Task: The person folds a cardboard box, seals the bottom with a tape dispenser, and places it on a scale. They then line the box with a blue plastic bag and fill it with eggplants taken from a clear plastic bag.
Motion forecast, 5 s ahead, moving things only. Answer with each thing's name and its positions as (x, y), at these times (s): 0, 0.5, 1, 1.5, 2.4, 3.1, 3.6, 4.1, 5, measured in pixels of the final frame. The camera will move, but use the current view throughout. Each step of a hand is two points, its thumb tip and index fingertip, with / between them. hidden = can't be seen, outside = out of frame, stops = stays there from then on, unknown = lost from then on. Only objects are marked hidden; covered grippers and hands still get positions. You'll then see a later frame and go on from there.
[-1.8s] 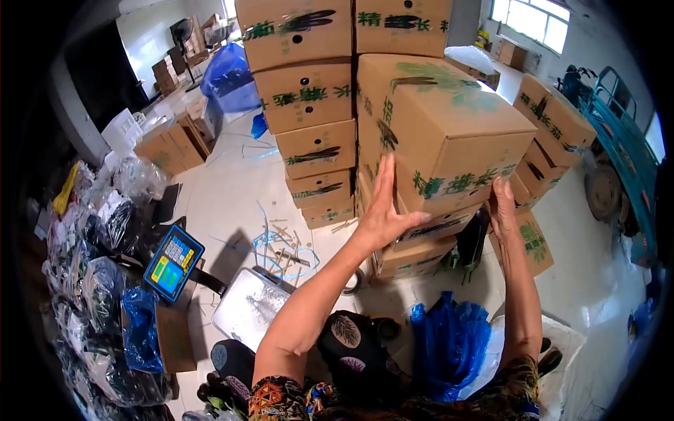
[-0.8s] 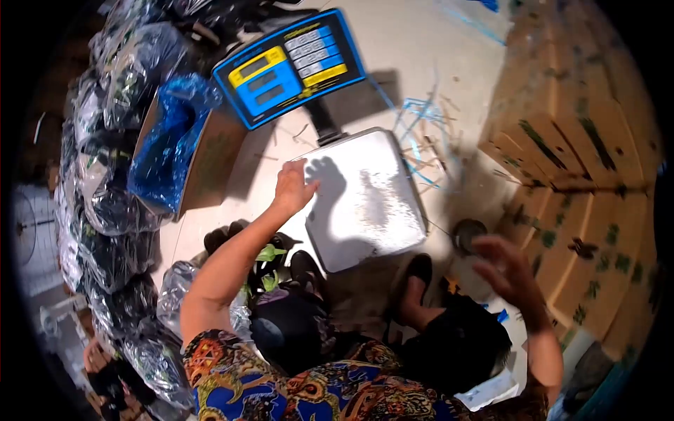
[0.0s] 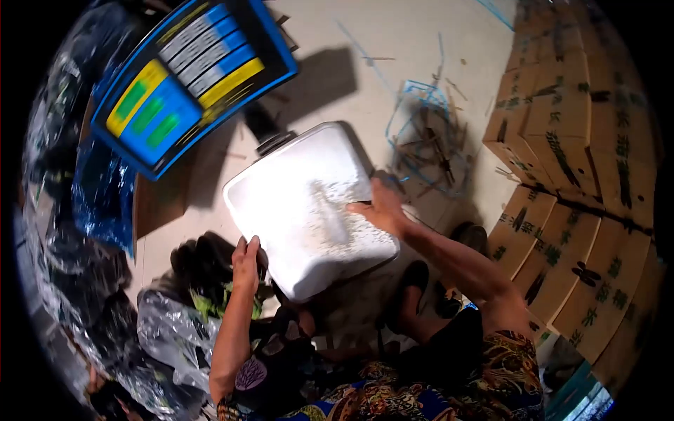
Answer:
left hand: (258, 241)/(256, 234) (358, 416)/(364, 396) outside/(345, 412) outside unknown
right hand: (350, 205)/(370, 188) (477, 283)/(482, 263) (480, 388)/(504, 354) unknown

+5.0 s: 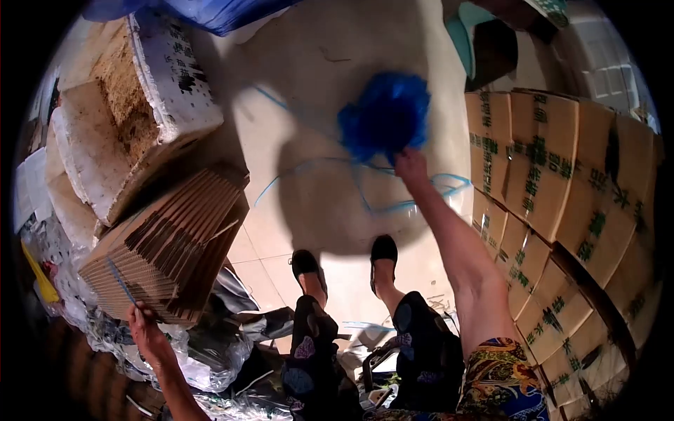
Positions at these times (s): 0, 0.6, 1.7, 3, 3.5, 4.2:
crumpled blue plastic bag: (384, 116) (452, 372) (464, 388) (464, 313) stops
bundle of flattened cardboard boxes: (168, 247) (197, 255) (348, 342) (331, 350) (336, 357) (337, 362)
thin blue packing strap: (122, 282) hidden (313, 410) (383, 355) (384, 363) (384, 363)
left hand: (134, 311)/(137, 304) (184, 328)/(187, 323) (387, 389)/(381, 392) (375, 380)/(373, 377) (377, 382)/(376, 383) (378, 384)/(377, 384)
right hand: (395, 156)/(395, 158) (470, 391)/(467, 392) (473, 405)/(475, 406) (430, 394)/(436, 377) (377, 374)/(382, 350) (378, 371)/(387, 341)

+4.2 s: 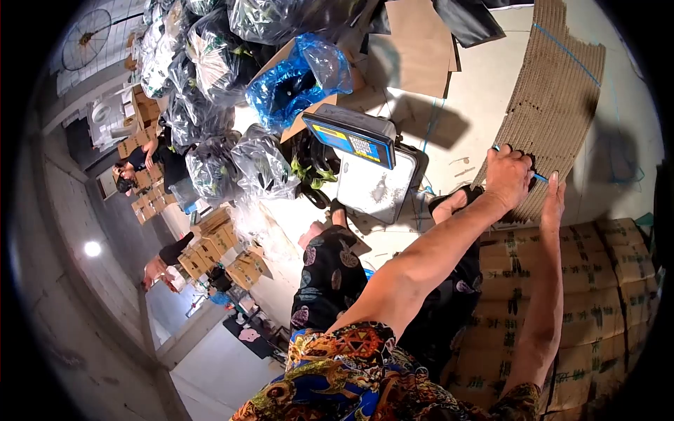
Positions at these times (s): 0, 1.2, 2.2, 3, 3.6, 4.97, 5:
bundle of flattened cardboard boxes: (548, 111) (437, 120) (437, 120) (441, 147) (445, 147) (474, 152) (475, 153)
thin blue packing strap: (537, 176) (436, 177) (436, 177) (445, 178) (453, 173) (469, 189) (469, 190)
left hand: (529, 174)/(524, 171) (346, 254)/(346, 233) (261, 279)/(268, 270) (393, 182)/(405, 181) (402, 187)/(412, 176) (418, 195)/(424, 199) (418, 198)/(423, 201)
right hand: (554, 172)/(560, 178) (430, 232)/(449, 215) (322, 332)/(328, 325) (373, 228)/(382, 227) (385, 209)/(389, 207) (413, 212)/(425, 214) (415, 212)/(427, 214)

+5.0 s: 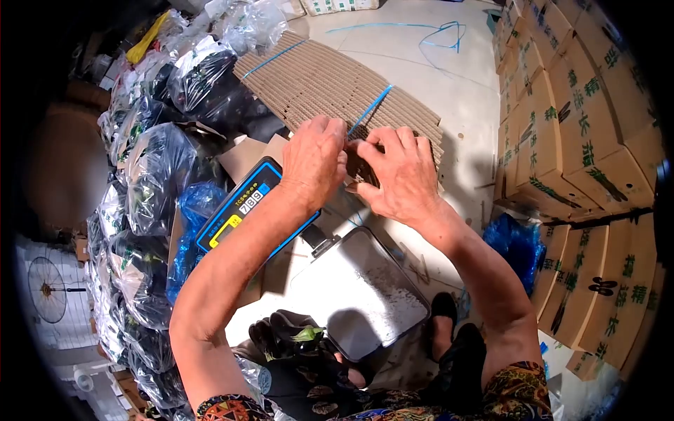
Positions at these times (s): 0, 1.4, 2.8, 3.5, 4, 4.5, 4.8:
bundle of flattened cardboard boxes: (339, 100) (322, 112) (327, 100) (341, 99) (337, 106) (334, 107) (342, 106)
thin blue packing strap: (370, 108) hidden (389, 127) (412, 116) (415, 119) (404, 138) (412, 132)
left hand: (334, 151)/(337, 139) (396, 74)/(375, 74) (352, 152)/(352, 114) (352, 139)/(346, 117) (374, 176)/(375, 137) (349, 155)/(346, 116) (389, 177)/(388, 147)
right hand: (366, 183)/(362, 147) (386, 160)/(410, 104) (358, 186)/(375, 117) (360, 181)/(369, 140) (372, 178)/(377, 148) (391, 201)/(385, 194) (438, 169)/(444, 128)

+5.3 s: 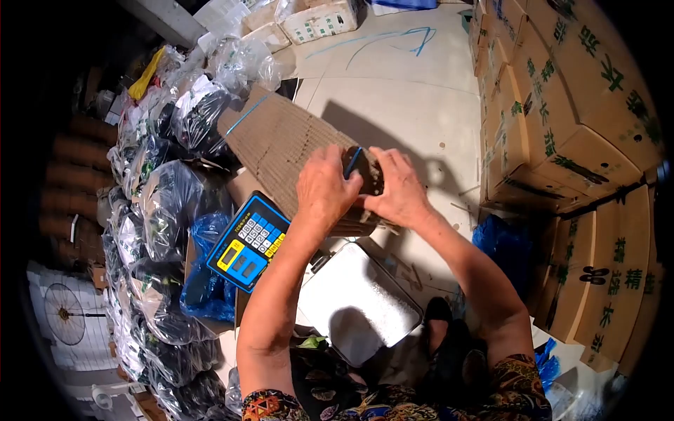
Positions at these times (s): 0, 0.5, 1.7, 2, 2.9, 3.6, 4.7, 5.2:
bundle of flattened cardboard boxes: (295, 153) (296, 154) (312, 177) (299, 175) (299, 164) (297, 161) (318, 166) (318, 166)
thin blue packing strap: (353, 162) (330, 226) (427, 266) (436, 275) stops
foldable cardboard box with green print: hidden hidden hidden hidden (330, 177) (336, 173) (450, 308) (471, 386)
left hand: (350, 176)/(341, 161) (351, 158)/(350, 154) (358, 269)/(358, 253) (346, 263)/(341, 243) (359, 229)/(362, 211) (362, 232)/(361, 213) (322, 355)/(325, 345) (279, 377)/(280, 369)
right hand: (359, 198)/(376, 147) (352, 209)/(373, 166) (449, 278)/(452, 270) (366, 230)/(373, 214) (381, 184)/(381, 183) (381, 195)/(386, 193) (506, 359)/(512, 345) outside/(529, 406)

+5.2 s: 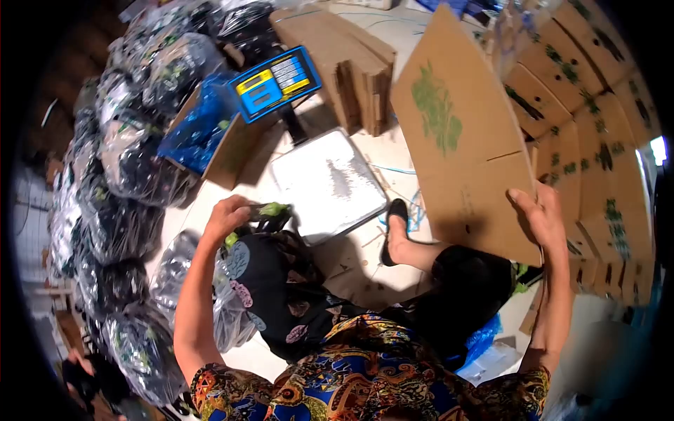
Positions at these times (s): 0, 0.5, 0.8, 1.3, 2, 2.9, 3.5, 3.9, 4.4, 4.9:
foldable cardboard box with green print: (463, 142) (363, 156) (326, 185) (320, 185) (324, 180) (321, 171) (334, 171) (327, 174) (333, 174) (343, 176)
left hand: (245, 209)/(247, 204) (252, 142)/(250, 121) (259, 109)/(247, 105) (260, 111)/(236, 101) (243, 183)/(248, 173) (289, 168)/(281, 171) (258, 134)/(258, 128) (255, 127)/(273, 135) (290, 124)/(295, 121) (279, 129)/(284, 127)
right hand: (516, 194)/(514, 192) (431, 273)/(439, 266) (373, 249)/(381, 239) (375, 214)/(376, 224) (334, 119)/(345, 120) (342, 171)/(340, 137) (314, 174)/(309, 160) (333, 185)/(350, 141) (337, 184)/(340, 148) (376, 147)/(388, 133)

